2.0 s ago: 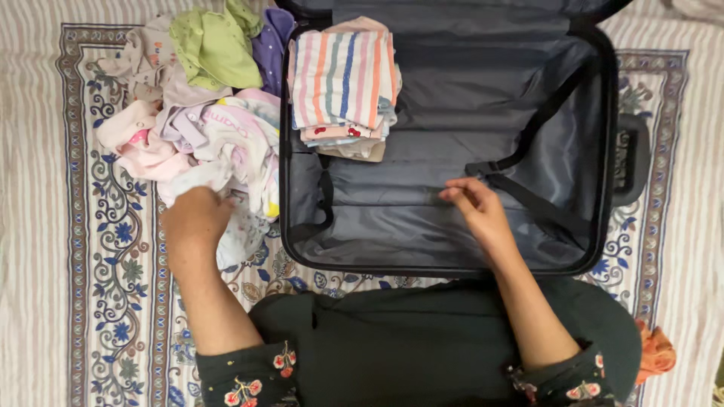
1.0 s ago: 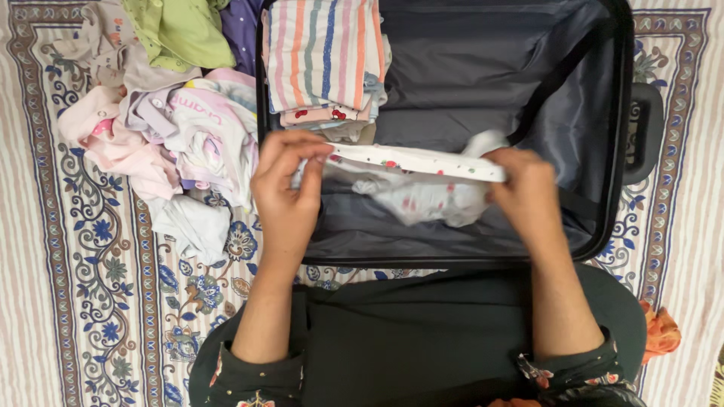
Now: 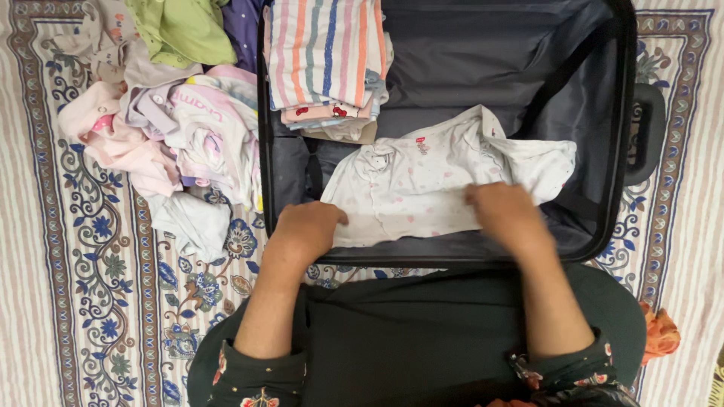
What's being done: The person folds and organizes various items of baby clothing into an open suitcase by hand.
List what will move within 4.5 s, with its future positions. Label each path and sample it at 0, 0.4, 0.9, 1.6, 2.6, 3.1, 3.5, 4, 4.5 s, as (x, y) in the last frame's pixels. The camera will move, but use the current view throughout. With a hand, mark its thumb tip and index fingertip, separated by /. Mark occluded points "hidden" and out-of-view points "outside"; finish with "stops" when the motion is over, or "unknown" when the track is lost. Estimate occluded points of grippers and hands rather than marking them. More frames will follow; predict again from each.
white strawberry-print baby shirt: (443, 181) (450, 176) (473, 174) (473, 175) (465, 177) (481, 173) (459, 177) (421, 186) (427, 198)
left hand: (323, 225)/(343, 220) (339, 186)/(347, 176) (389, 196)/(404, 178) (388, 172)/(376, 181) (408, 199)/(410, 153) (418, 201)/(389, 194) (393, 212)/(389, 207) (438, 227)/(445, 218) (412, 193)/(408, 176)
right hand: (480, 202)/(468, 200) (395, 238)/(381, 229) (419, 193)/(410, 174) (453, 171)/(414, 172) (491, 158)/(476, 142) (418, 209)/(438, 187) (429, 208)/(420, 202) (436, 173)/(422, 175) (449, 172)/(430, 166)

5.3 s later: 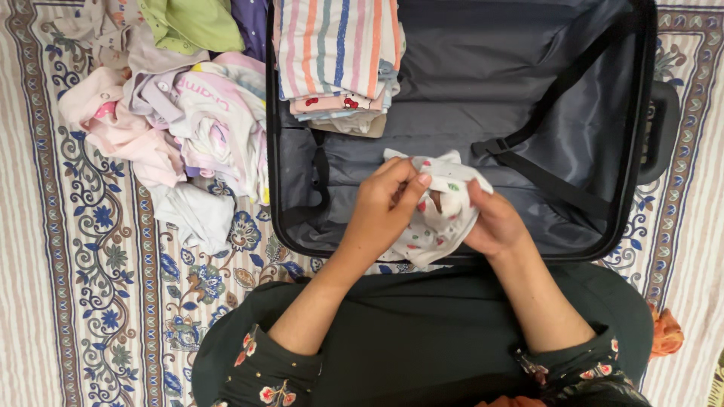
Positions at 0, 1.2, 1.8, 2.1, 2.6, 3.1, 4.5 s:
white strawberry-print baby shirt: (439, 209) (428, 181) (430, 178) (440, 160) (476, 132) (460, 161) (458, 138)
left hand: (428, 178)/(415, 191) (396, 180)/(414, 151) (391, 165)/(397, 139) (439, 250)/(420, 216) (380, 186)/(392, 172) (379, 181)/(389, 172) (386, 210)/(383, 196)
right hand: (475, 182)/(438, 168) (449, 180)/(481, 141) (467, 170)/(474, 156) (489, 167)/(473, 150) (514, 150)/(524, 145) (542, 164)/(547, 160) (469, 204)/(470, 184)

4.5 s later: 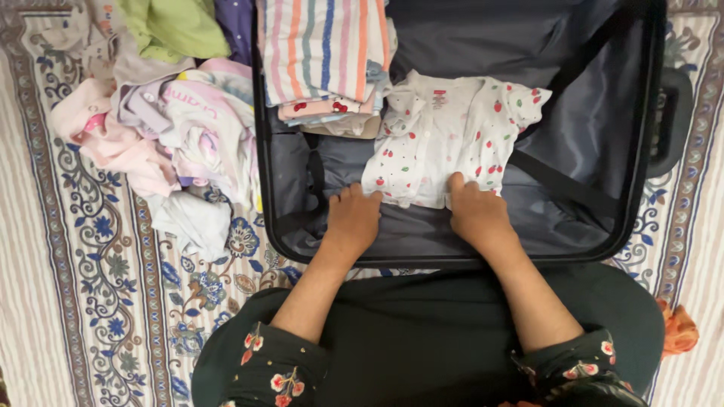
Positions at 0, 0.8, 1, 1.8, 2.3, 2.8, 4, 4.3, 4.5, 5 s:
white strawberry-print baby shirt: (446, 140) (424, 142) (421, 142) (432, 146) (432, 145) (438, 159) (442, 168) stops
left hand: (376, 215)/(373, 201) (384, 220)/(387, 208) (405, 230)/(393, 214) (389, 237)/(374, 212) (366, 207)/(376, 194) (371, 205)/(376, 197) (379, 239)/(386, 239) (373, 238)/(377, 235) (373, 238)/(378, 230) (390, 226)/(383, 224)
right hand: (460, 206)/(460, 185) (409, 214)/(410, 187) (411, 192)/(406, 174) (446, 204)/(454, 202) (475, 174)/(479, 160) (471, 235)/(474, 223) (450, 215)/(461, 213) (405, 219)/(421, 214) (410, 213)/(424, 209) (411, 171)/(420, 153)

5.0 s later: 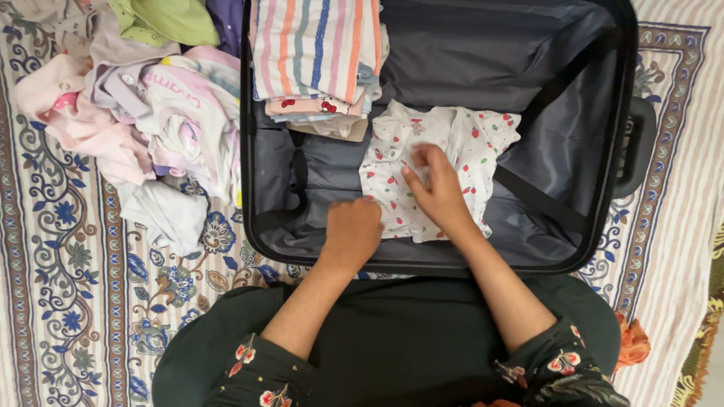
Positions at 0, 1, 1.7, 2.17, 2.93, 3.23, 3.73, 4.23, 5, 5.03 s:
white strawberry-print baby shirt: (432, 167) (429, 170) (428, 167) (431, 167) (434, 166) (437, 167) (434, 169) (442, 162) (444, 155) (443, 154)
left hand: (378, 225)/(371, 223) (360, 224)/(360, 223) (366, 219)/(370, 210) (372, 224)/(367, 221) outside unknown
right hand: (404, 171)/(414, 153) (458, 149)/(446, 130) (413, 186)/(417, 165) (423, 210)/(411, 202) (487, 142)/(498, 128) (497, 143)/(521, 113) (505, 130)/(517, 123) (534, 111)/(543, 120) (524, 135)/(528, 100) (523, 140)/(527, 112)

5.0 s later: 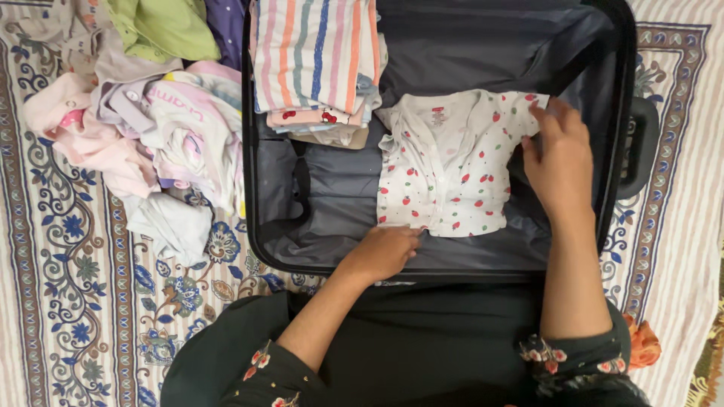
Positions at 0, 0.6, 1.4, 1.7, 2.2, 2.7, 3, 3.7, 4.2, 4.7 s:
white strawberry-print baby shirt: (448, 163) (450, 165) (455, 172) (457, 171) (459, 164) (461, 163) (460, 165) (445, 173) stops
left hand: (414, 253)/(413, 248) (393, 232)/(392, 217) (388, 235)/(394, 226) (389, 239)/(394, 227) (385, 243)/(387, 232) (387, 238)/(384, 237) (391, 231)/(386, 234) (374, 226)/(371, 227) (400, 208)/(387, 202) (401, 201)/(394, 192)
right hand: (529, 147)/(532, 119) (485, 227)/(480, 217) (422, 160)/(414, 138) (428, 172)/(410, 140) (453, 147)/(443, 113) (469, 185)/(463, 174) (421, 233)/(419, 215) (452, 242)/(443, 238) (471, 133)/(457, 120) (453, 150)/(449, 122)

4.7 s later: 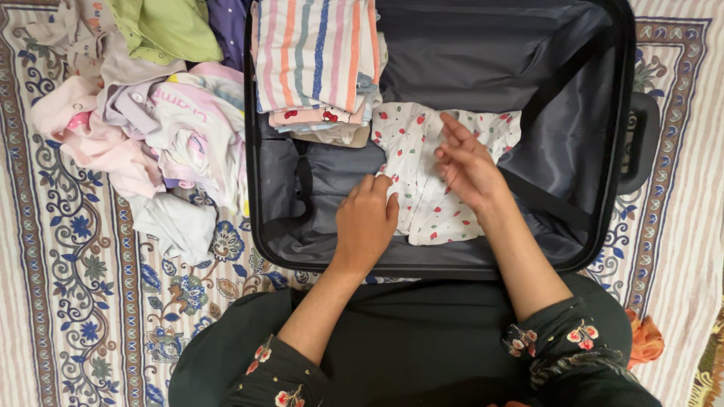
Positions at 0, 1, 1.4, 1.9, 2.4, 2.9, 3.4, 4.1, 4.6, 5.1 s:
white strawberry-print baby shirt: (434, 172) (437, 173) (429, 176) (427, 177) (434, 191) (428, 159) (435, 188) (442, 180) (433, 176) (454, 147)
left hand: (394, 196)/(387, 188) (403, 187)/(393, 164) (402, 195)/(402, 183) (416, 197)/(403, 187) (420, 226)/(425, 220) (377, 201)/(369, 200) (369, 192)/(359, 187) (364, 215)/(363, 203) (361, 186)/(374, 168) (372, 177)/(385, 137)
right hand: (445, 146)/(442, 119) (442, 147)/(437, 144) (438, 157)/(431, 158) (431, 169)/(425, 165) (460, 155)/(443, 137) (505, 181)/(511, 159) (492, 202)/(502, 201) (511, 206)/(518, 198) (527, 172)/(509, 164) (528, 158)/(542, 115)

